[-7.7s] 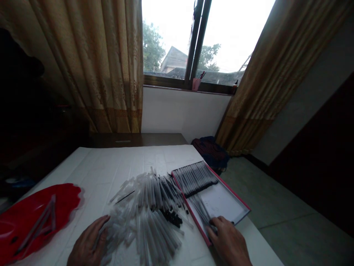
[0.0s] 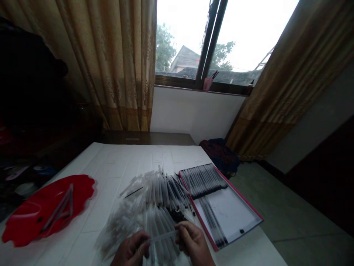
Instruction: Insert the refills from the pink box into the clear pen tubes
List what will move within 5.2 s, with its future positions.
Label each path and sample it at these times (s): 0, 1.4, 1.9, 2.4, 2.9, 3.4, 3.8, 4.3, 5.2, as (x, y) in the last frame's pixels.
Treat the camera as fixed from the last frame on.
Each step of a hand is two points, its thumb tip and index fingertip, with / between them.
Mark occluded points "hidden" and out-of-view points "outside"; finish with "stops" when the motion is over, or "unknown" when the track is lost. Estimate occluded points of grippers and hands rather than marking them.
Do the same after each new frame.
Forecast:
clear pen tube: (163, 236) (157, 255) (171, 223) hidden hidden hidden hidden hidden hidden
clear pen tube: hidden hidden hidden hidden hidden (214, 214) (216, 213) (187, 222) (166, 235)
left hand: (149, 242)/(149, 251) (136, 250)/(132, 256) (128, 203)/(132, 199) (145, 233)/(150, 222) (160, 247)/(167, 230) (169, 256)/(172, 231) (182, 259)/(187, 236) (175, 253)/(178, 237) (150, 247)/(152, 239)

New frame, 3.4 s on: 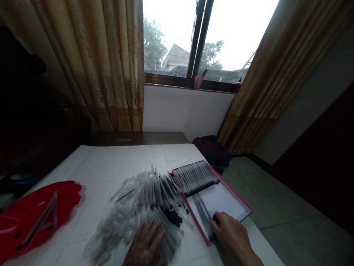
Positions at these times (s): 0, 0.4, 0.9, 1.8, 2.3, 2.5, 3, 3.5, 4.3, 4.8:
clear pen tube: (207, 211) (209, 209) (180, 221) (159, 237) (158, 235) (158, 235) (159, 234) (159, 233) (161, 234) (156, 229)
left hand: (163, 257)/(166, 231) (177, 258)/(181, 235) (169, 254)/(172, 237) (143, 251)/(145, 242) (143, 250)/(142, 236) (141, 248)/(142, 240) (140, 247)/(142, 237) (140, 248)/(141, 236) (141, 248)/(143, 241) (138, 242)/(140, 246)
right hand: (215, 220)/(214, 223) (217, 218)/(216, 222) (196, 225)/(193, 229) (176, 226)/(174, 239) (177, 227)/(172, 226) (177, 227)/(172, 225) (179, 227)/(174, 225) (180, 227)/(175, 224) (181, 226)/(177, 223) (181, 223)/(179, 216)

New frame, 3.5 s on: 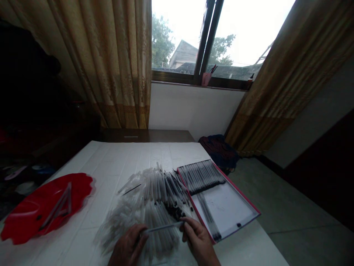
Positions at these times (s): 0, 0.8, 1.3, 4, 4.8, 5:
clear pen tube: (164, 227) (165, 228) (161, 223) (194, 208) hidden hidden
left hand: (145, 239)/(147, 229) (146, 239)/(149, 233) (143, 234)/(145, 238) unknown
right hand: (184, 223)/(179, 220) (186, 223)/(181, 219) (186, 219)/(183, 213) (190, 210)/(184, 213) (164, 215)/(167, 221) (171, 219)/(172, 228)

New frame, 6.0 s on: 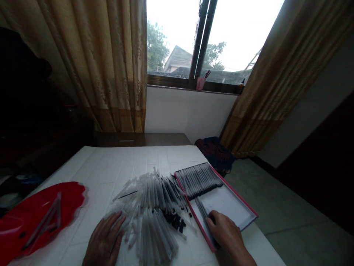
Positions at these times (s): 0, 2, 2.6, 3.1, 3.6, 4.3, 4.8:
clear pen tube: (206, 217) (160, 245) stops
right hand: (210, 218)/(209, 222) (176, 233)/(174, 247) (175, 233)/(173, 243) (176, 237)/(172, 234) (177, 240)/(174, 239) (177, 238)/(174, 238) (177, 234)/(175, 243)

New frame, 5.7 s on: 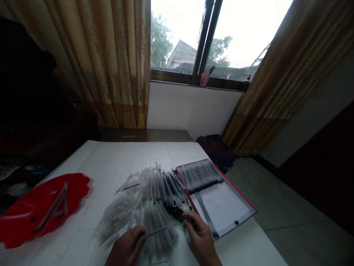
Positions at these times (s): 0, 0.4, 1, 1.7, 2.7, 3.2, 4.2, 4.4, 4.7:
clear pen tube: (158, 231) (158, 228) (159, 228) (134, 228) (151, 231) (190, 200) hidden hidden hidden
thin black pen refill: hidden hidden (167, 224) (180, 186) hidden hidden hidden hidden hidden
left hand: (145, 239)/(146, 237) (145, 238)/(145, 239) (145, 237)/(146, 236) (139, 231)/(140, 227) (143, 241)/(144, 237) unknown
right hand: (184, 220)/(181, 217) (182, 219)/(177, 212) (181, 215)/(179, 216) (186, 190)/(187, 191) (160, 215)/(158, 223) (189, 199)/(185, 203) (173, 228)/(168, 218) (172, 231)/(167, 221) (187, 217)/(182, 212)

